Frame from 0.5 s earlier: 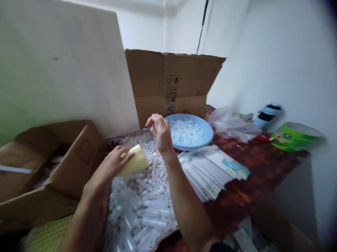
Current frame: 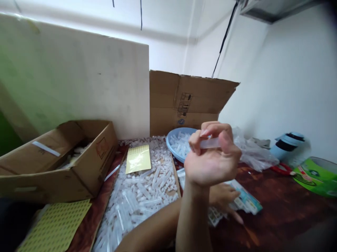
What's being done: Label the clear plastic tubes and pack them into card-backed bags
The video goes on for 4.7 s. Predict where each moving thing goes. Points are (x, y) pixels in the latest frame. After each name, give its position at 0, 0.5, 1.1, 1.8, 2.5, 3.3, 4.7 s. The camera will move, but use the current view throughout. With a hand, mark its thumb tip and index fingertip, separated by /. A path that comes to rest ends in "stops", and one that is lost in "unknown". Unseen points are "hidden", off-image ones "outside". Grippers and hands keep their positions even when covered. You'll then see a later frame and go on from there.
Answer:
clear bag with white and teal card: hidden hidden (134, 125) (116, 144) (114, 162) (115, 137) (118, 134)
clear plastic tube: (210, 143) (183, 145) (150, 135) (150, 137) (140, 136) hidden (116, 147)
right hand: (227, 131)/(209, 137) (189, 121)/(193, 122) (148, 124)/(151, 126) (149, 128)/(145, 127) (148, 128)/(154, 127) (142, 164)/(142, 159) (144, 133)/(142, 126)

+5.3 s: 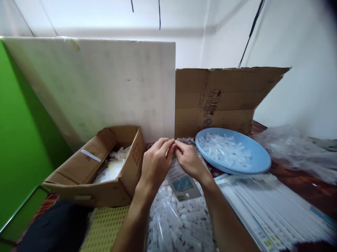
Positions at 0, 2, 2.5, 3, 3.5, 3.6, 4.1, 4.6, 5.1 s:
clear bag with white and teal card: (182, 181) hidden outside (173, 161) (171, 150) (169, 146) (168, 132) (172, 127) (174, 127)

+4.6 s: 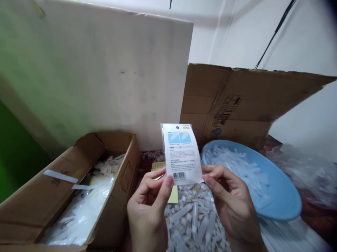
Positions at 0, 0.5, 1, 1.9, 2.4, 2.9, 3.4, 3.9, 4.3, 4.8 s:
clear bag with white and teal card: (182, 154) (184, 155) (184, 155) (176, 160) (170, 160) (176, 162) (190, 174) (193, 180) (194, 173) (186, 175)
left hand: (170, 178)/(169, 187) (171, 180)/(171, 190) (184, 178)/(169, 160) (184, 181)/(178, 174) (185, 181)/(173, 174) (182, 184)/(177, 176) (183, 196)/(172, 202) (176, 180)/(175, 181) (194, 210)/(214, 202) (174, 186)/(168, 198)
right hand: (207, 178)/(208, 185) (209, 180)/(213, 190) (205, 178)/(211, 192) (204, 181)/(209, 194) (195, 183)/(198, 195) (206, 184)/(208, 195) (229, 172)/(215, 179) (214, 182)/(211, 194) (209, 178)/(209, 191) (200, 176)/(199, 189)

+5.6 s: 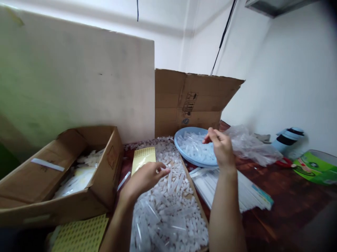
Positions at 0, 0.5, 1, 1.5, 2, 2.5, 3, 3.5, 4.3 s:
yellow sticker sheet: (144, 159) (144, 159) (144, 159) (144, 159) (144, 159) (144, 159) (144, 159) (143, 159) (154, 150)
clear plastic tube: hidden hidden (178, 182) (148, 162) (148, 151) (153, 159) (169, 146) stops
clear plastic tube: hidden hidden hidden hidden (160, 145) (151, 151) (165, 142) (167, 144) (165, 141)
left hand: (169, 170)/(167, 174) (178, 190)/(170, 179) (172, 178)/(170, 183) (155, 161)/(153, 165) (146, 152)/(144, 151) (152, 149)/(149, 150) (157, 159)/(155, 152) (141, 166)/(136, 153) (151, 146)/(153, 142)
right hand: (202, 135)/(199, 142) (194, 151)/(196, 158) (177, 145)/(177, 149) (155, 159)/(149, 161) (161, 147)/(157, 143) (152, 152)/(144, 147) (163, 147)/(161, 139) (163, 148)/(161, 145) (156, 146)/(156, 146)

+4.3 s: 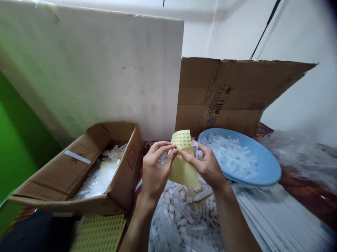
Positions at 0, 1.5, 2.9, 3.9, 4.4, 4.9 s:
yellow sticker sheet: (183, 160) (182, 159) (174, 170) stops
clear bag with white and teal card: hidden hidden hidden hidden outside (285, 217)
clear plastic tube: (199, 155) (201, 155) (185, 157) (226, 176) hidden hidden
clear plastic tube: (195, 146) (197, 147) hidden hidden hidden outside
left hand: (177, 151)/(179, 147) (176, 150)/(176, 151) (179, 154)/(179, 156) unknown
right hand: (182, 152)/(182, 151) (181, 153)/(180, 147) (175, 157)/(170, 154) (204, 190)/(215, 162) unknown

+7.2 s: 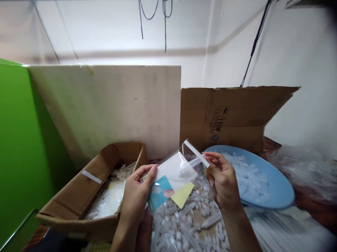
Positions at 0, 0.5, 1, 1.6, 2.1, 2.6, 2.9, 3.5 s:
clear bag with white and teal card: (173, 176) (172, 179) (183, 188) (204, 190) (181, 180) (178, 183) (166, 169) (187, 189)
clear plastic tube: (194, 163) (172, 188) (177, 202) (198, 203) (178, 192) (172, 196) (166, 178) hidden
clear plastic tube: hidden hidden (225, 178) (226, 174) (200, 164) (171, 186) (161, 173) hidden
left hand: (156, 168)/(156, 165) (153, 165)/(154, 166) (167, 170)/(167, 172) (181, 172)/(183, 174) (163, 166)/(164, 167) (159, 165)/(160, 166) (146, 165)/(147, 162) (185, 185)/(188, 176)
right hand: (204, 159)/(203, 155) (190, 182)/(180, 180) (228, 159)/(236, 152) (232, 164)/(239, 164) (214, 165)/(224, 162) (199, 170)/(186, 174) (206, 158)/(193, 157) (186, 164)/(182, 162)

